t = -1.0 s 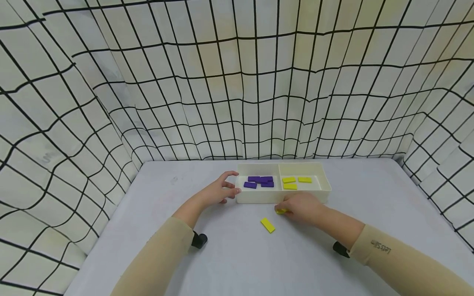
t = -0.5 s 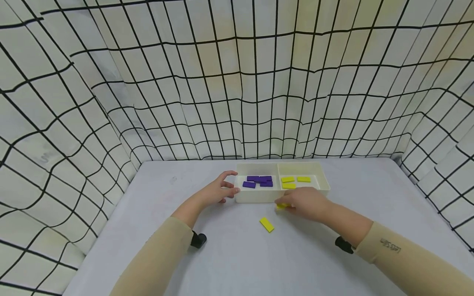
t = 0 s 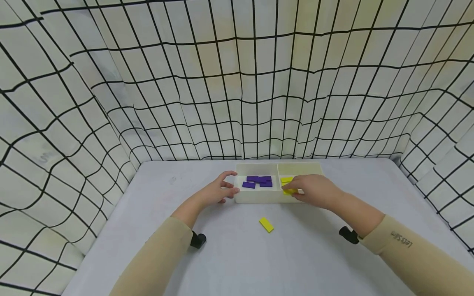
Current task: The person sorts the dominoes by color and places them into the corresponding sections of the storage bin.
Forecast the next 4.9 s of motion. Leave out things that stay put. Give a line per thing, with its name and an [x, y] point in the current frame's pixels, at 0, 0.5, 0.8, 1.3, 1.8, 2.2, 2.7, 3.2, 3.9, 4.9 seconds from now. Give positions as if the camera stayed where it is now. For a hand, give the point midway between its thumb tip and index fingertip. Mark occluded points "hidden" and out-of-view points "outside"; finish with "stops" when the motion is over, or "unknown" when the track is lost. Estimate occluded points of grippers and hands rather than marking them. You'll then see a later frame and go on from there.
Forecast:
yellow domino: [290, 192] [300, 183] [304, 180] [303, 183] stops
right hand: [279, 194] [288, 186] [293, 182] [292, 185] [292, 185] [292, 185] [291, 182] [290, 178] [282, 189] [263, 211]

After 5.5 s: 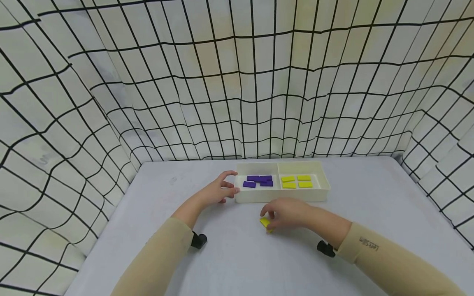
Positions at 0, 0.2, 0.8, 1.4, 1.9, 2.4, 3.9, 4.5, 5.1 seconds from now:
yellow domino: [267, 224] [266, 223] [266, 223] [268, 222] [267, 219] [271, 210] [296, 180] stops
right hand: [255, 224] [254, 225] [255, 225] [255, 225] [255, 220] [259, 210] [286, 181] stops

